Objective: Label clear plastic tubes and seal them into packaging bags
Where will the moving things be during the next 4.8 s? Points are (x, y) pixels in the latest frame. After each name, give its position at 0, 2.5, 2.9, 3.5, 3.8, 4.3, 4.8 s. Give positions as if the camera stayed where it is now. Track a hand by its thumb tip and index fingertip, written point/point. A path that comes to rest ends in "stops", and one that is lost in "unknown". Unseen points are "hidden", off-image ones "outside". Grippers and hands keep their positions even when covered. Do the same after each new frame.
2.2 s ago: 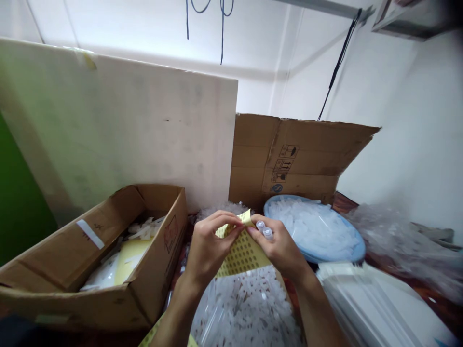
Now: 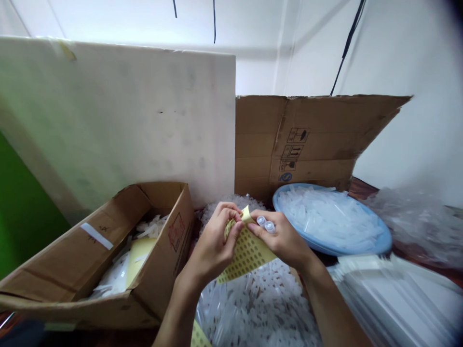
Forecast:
yellow sticker sheet: (246, 253) (209, 284) stops
pair of clear plastic tubes: (265, 225) outside (413, 196) (316, 196) (283, 207) (283, 215) (288, 201)
clear packaging bag with printed card: hidden hidden hidden (256, 240) (246, 249) (239, 239) (253, 259)
white adhesive backing strip: hidden hidden hidden (274, 185) (276, 191) (257, 178) (279, 197)
right hand: (247, 225)/(240, 230) outside (394, 182)/(361, 179) (321, 183)/(320, 189) (289, 194)/(285, 196) (269, 231)/(256, 208) (302, 194)/(290, 180)

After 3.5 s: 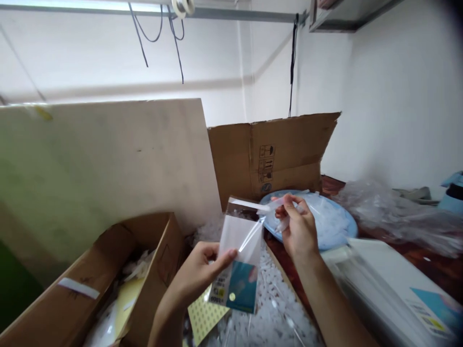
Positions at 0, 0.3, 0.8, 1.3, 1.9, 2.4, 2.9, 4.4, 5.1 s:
pair of clear plastic tubes: (282, 207) (257, 223) (257, 230) (257, 218) (232, 274) (227, 269) hidden hidden hidden
clear packaging bag with printed card: (238, 258) (229, 270) (222, 261) (234, 277) (227, 284) (225, 265) (235, 235) (257, 262) (240, 252)
white adhesive backing strip: (247, 204) (249, 210) (231, 202) (250, 216) (254, 226) (243, 209) (234, 205) (142, 272) hidden
left hand: (238, 250)/(227, 272) (225, 243)/(217, 276) (216, 247)/(211, 277) (234, 261)/(215, 289) (226, 254)/(213, 279) (220, 243)/(219, 269) (243, 245)/(243, 222) (125, 256)/(126, 259) (219, 245)/(222, 237)
right hand: (282, 197)/(286, 200) (258, 211)/(257, 213) (248, 247)/(235, 228) (265, 211)/(257, 199) (245, 243)/(238, 252) (266, 211)/(241, 238) (243, 216)/(234, 213) (242, 226)/(235, 226) (241, 218)/(236, 221)

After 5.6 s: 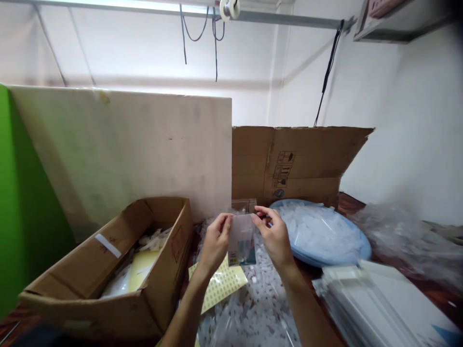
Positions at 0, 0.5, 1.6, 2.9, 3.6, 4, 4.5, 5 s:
clear packaging bag with printed card: (242, 236) (242, 217) (245, 198) (240, 200) (236, 202) (251, 212) (259, 218) (258, 215)
left hand: (234, 217)/(239, 220) (230, 217)/(230, 216) (242, 221)/(236, 209) (235, 216)/(224, 212) (233, 213)/(235, 219) (240, 222)/(239, 232) (245, 223)/(243, 213) (247, 239)/(273, 230)
right hand: (253, 213)/(254, 209) (256, 218)/(254, 217) (270, 212)/(270, 213) (260, 216)/(264, 223) (259, 220)/(263, 224) (271, 217)/(263, 226) (273, 219)/(260, 217) (269, 216)/(260, 216)

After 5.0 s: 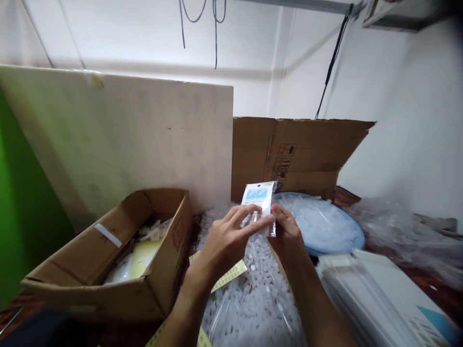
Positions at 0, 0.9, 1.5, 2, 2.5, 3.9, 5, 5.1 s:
clear packaging bag with printed card: (259, 205) (333, 198) hidden hidden hidden hidden hidden hidden
left hand: (248, 229)/(274, 219) (237, 224)/(235, 201) (234, 216)/(240, 208) (265, 286)/(272, 282) (259, 245)/(267, 248) (246, 219)/(252, 220) (230, 216)/(235, 217) (233, 218)/(237, 221)
right hand: (271, 207)/(262, 207) (331, 205)/(307, 185) (359, 192)/(323, 182) (312, 232)/(305, 228) (295, 215)/(292, 212) (256, 222)/(254, 224) unknown

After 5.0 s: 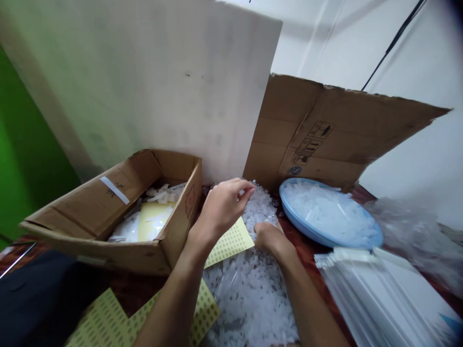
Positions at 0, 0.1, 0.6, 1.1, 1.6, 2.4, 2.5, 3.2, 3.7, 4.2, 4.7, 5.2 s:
yellow sticker sheet: (229, 242) (229, 242) (229, 242) (229, 242) (229, 242) (229, 242) (229, 242) (229, 242) (226, 238) (261, 222) (261, 213) (266, 212)
pair of clear plastic tubes: hidden hidden (285, 198) (284, 194) (272, 194) (268, 194) (269, 196) (268, 198) (293, 186) (285, 199) (290, 200) (291, 201)
left hand: (254, 191)/(258, 193) (257, 194)/(260, 197) (275, 197)/(274, 202) (270, 186)/(263, 185) (266, 188)/(265, 188) (265, 195)/(273, 193) (268, 197)/(275, 189) (261, 197)/(261, 199) (228, 224)/(228, 216) (255, 196)/(258, 193) (267, 195)/(269, 194) (267, 194)/(267, 197)

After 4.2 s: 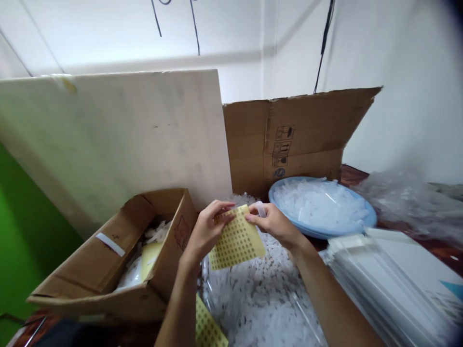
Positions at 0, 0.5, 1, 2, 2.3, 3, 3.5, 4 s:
yellow sticker sheet: (237, 239) (234, 231) (237, 229) (246, 228) (242, 236) (223, 222) (225, 219) (228, 220)
left hand: (234, 214)/(236, 210) (242, 211)/(244, 209) (241, 209)/(241, 212) (240, 209)/(242, 211) (236, 211)/(238, 214) (239, 210)/(241, 215) (248, 210)/(249, 215) (251, 209)/(250, 215)

